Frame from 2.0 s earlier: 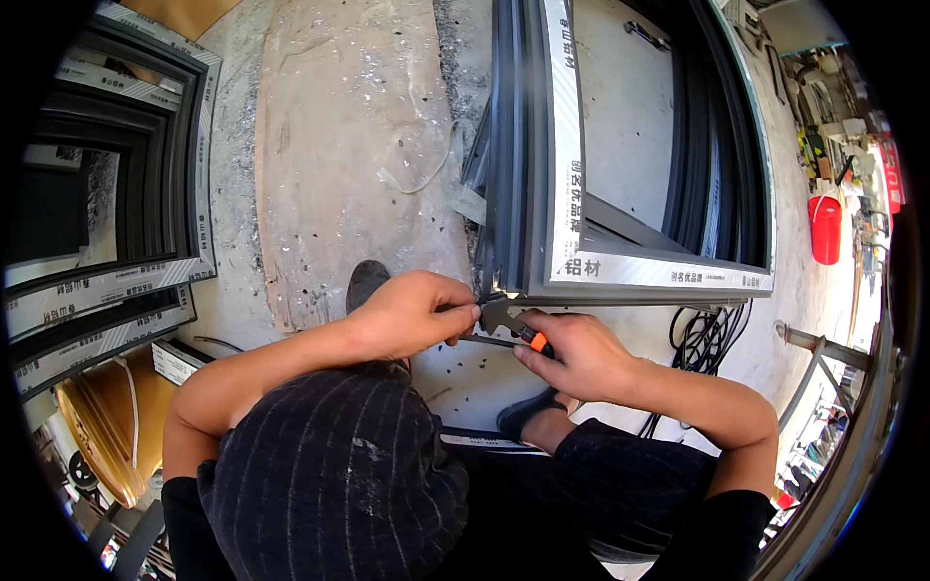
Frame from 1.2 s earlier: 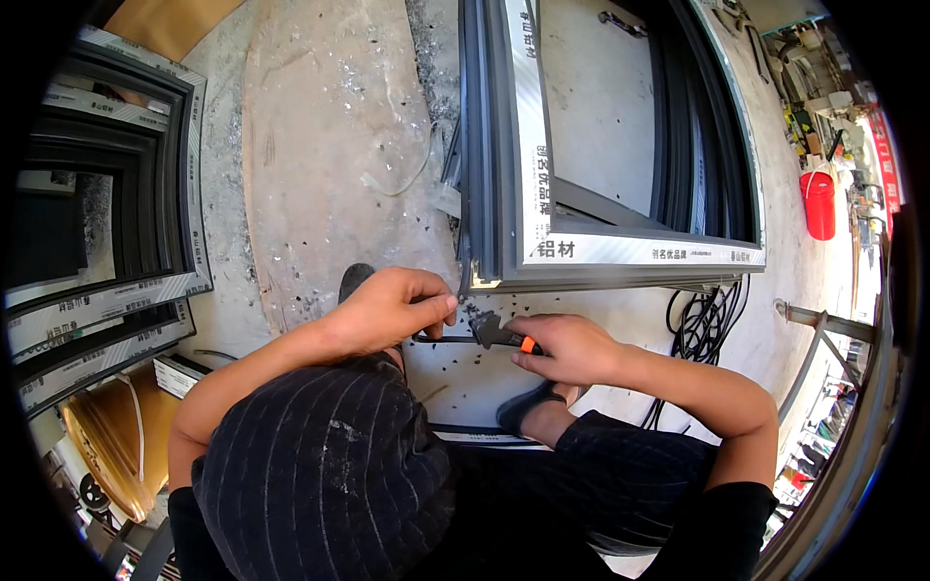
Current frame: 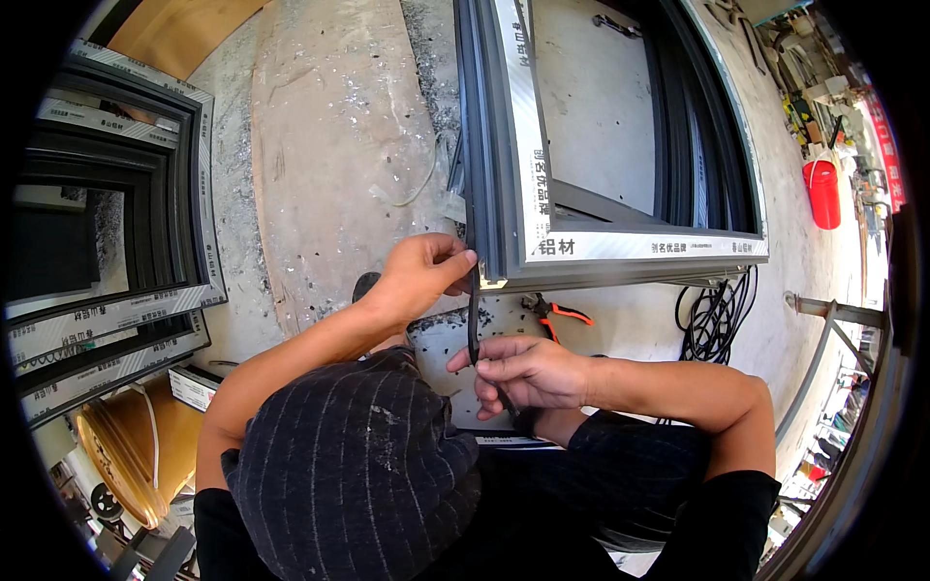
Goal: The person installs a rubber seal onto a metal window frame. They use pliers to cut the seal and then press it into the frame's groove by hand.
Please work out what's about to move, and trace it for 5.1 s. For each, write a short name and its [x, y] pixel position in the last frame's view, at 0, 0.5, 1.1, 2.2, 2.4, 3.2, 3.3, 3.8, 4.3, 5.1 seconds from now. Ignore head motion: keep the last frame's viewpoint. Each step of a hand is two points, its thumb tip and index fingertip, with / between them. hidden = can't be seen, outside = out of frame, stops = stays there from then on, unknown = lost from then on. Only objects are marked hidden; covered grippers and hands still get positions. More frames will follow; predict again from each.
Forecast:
gray metal window frame with white tape: [607, 125] [607, 125] [607, 125] [604, 129] [610, 126] [582, 80] [577, 70] [555, 66] [555, 76] [564, 71]
long black rubber seal: [474, 320] [483, 325] [509, 292] [602, 295] [663, 270] [553, 286] [521, 254] [504, 194] [524, 224] [502, 242]
left hand: [473, 255]/[472, 268] [475, 276]/[467, 287] [476, 283]/[476, 293] [498, 292]/[491, 297] [497, 299]/[485, 306] [299, 213]/[311, 220] [289, 162]/[299, 165] [312, 98]/[315, 111] [319, 102]/[319, 116] [330, 111]/[331, 127]

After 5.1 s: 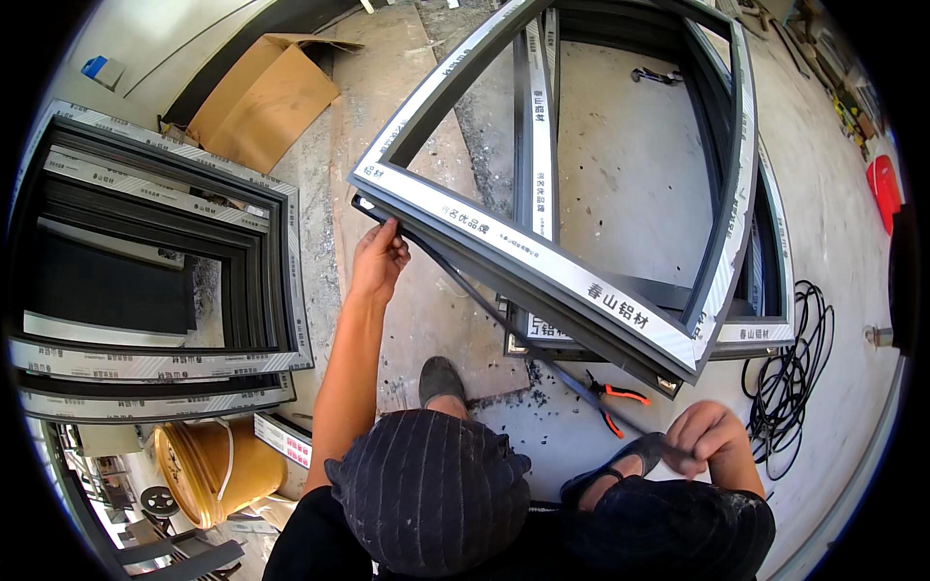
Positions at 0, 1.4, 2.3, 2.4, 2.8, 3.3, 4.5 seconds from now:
long black rubber seal: [523, 341] [569, 320] [560, 332] [555, 330] [563, 332] [576, 329] [592, 350]
left hand: [390, 220]/[393, 233] [491, 278]/[487, 291] [511, 286]/[503, 303] [511, 289]/[497, 307] [535, 304]/[515, 310] [562, 317]/[571, 375] [611, 346]/[613, 369]
right hand: [705, 453]/[684, 471] [695, 388]/[682, 407] [686, 405]/[683, 406] [683, 405]/[680, 407] [689, 411]/[680, 419] [694, 405]/[686, 408] [690, 410]/[686, 408]

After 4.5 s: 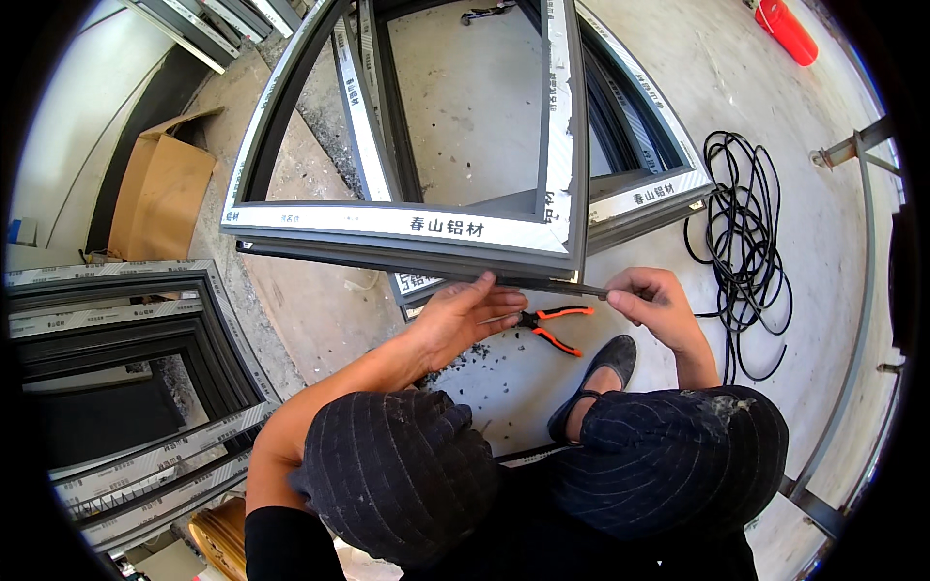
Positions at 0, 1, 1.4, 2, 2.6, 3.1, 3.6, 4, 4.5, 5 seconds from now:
gray metal window frame with white tape: [424, 102] [424, 102] [414, 106] [434, 77] [469, 80] [425, 91] [413, 88] [407, 90] [407, 91] [398, 84]
long black rubber seal: [538, 285] [509, 291] [487, 327] [487, 327] [487, 327] [487, 327] [484, 302] [371, 323] [429, 323] [429, 320]
left hand: [490, 269]/[514, 291] [405, 271]/[453, 308] [301, 243]/[342, 247] [395, 228]/[393, 231] [265, 198]/[277, 191] [328, 311]/[339, 311] [394, 339]/[426, 333] [285, 322]/[307, 340] [354, 337]/[376, 339] [356, 326]/[375, 328]
right hand: [611, 297]/[609, 298] [606, 293]/[605, 295] [596, 137]/[598, 126] [512, 129]/[548, 128] [420, 190]/[456, 194] [415, 152]/[453, 160] [417, 146]/[450, 155] [414, 149]/[448, 156] [420, 150]/[454, 157] [428, 161]/[440, 152]

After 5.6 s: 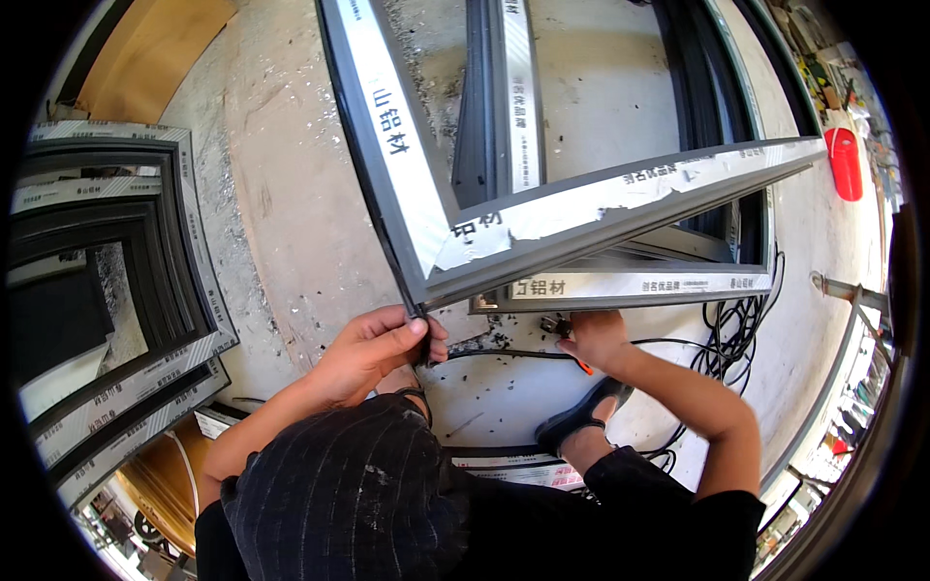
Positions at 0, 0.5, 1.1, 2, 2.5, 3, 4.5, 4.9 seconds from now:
orange-handled pliers: [570, 343] [517, 384] [489, 347] hidden hidden [614, 572] [478, 327] [499, 345]
long black rubber seal: [423, 331] [451, 323] [474, 300] [514, 290] [496, 286] [491, 277] [514, 292] [491, 298]
left hand: [419, 323]/[440, 332] [407, 324]/[432, 335] [415, 326]/[429, 343] [425, 326]/[437, 342] [423, 325]/[436, 343] [414, 324]/[427, 342] [418, 330]/[417, 335] [405, 331]/[421, 345]
right hand: [566, 342]/[579, 326] [524, 378]/[516, 360] [495, 381]/[488, 334] unknown

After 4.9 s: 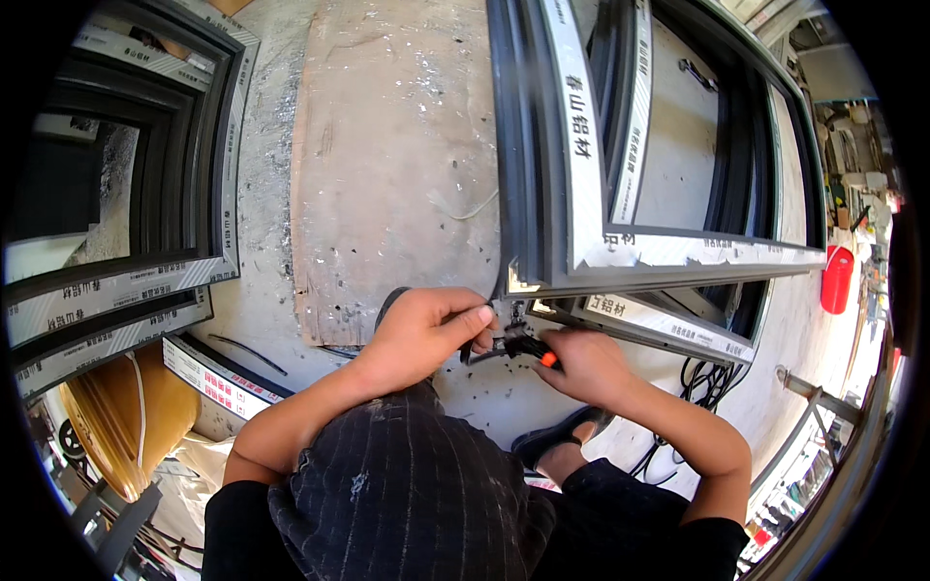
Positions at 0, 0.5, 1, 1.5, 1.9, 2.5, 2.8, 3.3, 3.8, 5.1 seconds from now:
orange-handled pliers: [532, 350] [528, 322] stops
gray metal window frame with white tape: [676, 134] [676, 134] [676, 134] [676, 134] [676, 134] [676, 134] [676, 134] [676, 134] [676, 134] [660, 109]
long black rubber seal: [488, 308] [527, 337] [512, 320] [512, 329] [544, 294] [548, 289] [550, 289] [555, 287] [551, 287] [560, 208]
left hand: [487, 312]/[488, 330] [479, 268]/[479, 281] [511, 230]/[509, 249] [505, 277]/[493, 293] [507, 286]/[509, 303] [525, 288]/[521, 304] [528, 290]/[525, 299] [542, 286]/[549, 299] [537, 280]/[544, 296] [318, 79]/[326, 96]
right hand: [543, 372]/[550, 348] [520, 384]/[522, 363] [526, 370]/[499, 378] [520, 373]/[498, 374] [583, 315]/[591, 307] [578, 313]/[580, 302] [581, 318]/[578, 297] [574, 315]/[578, 299] [575, 311]/[577, 298] [734, 310]/[741, 275]

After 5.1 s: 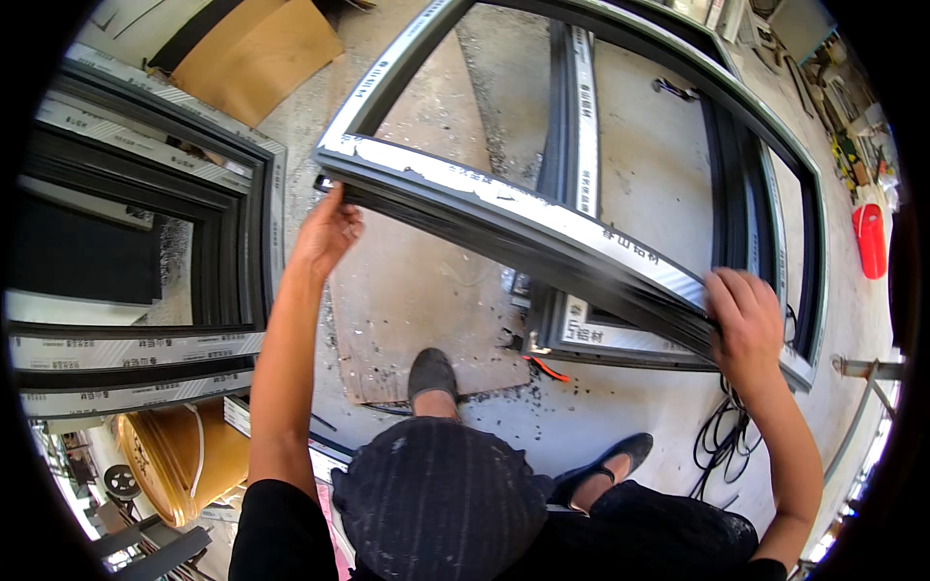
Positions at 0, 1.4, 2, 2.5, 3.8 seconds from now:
gray metal window frame with white tape: [603, 145] [619, 153] [655, 154] [665, 163] [695, 166]
long black rubber seal: [523, 259] [566, 285] [599, 281] [612, 293] [644, 306]
left hand: [333, 186]/[343, 197] [370, 198]/[373, 209] [443, 186]/[443, 203] [521, 232]/[520, 251] [527, 194]/[523, 207]
right hand: [725, 312]/[715, 274] [800, 365]/[802, 352] [782, 366]/[780, 363] [781, 366]/[777, 359] [771, 431]/[785, 416]

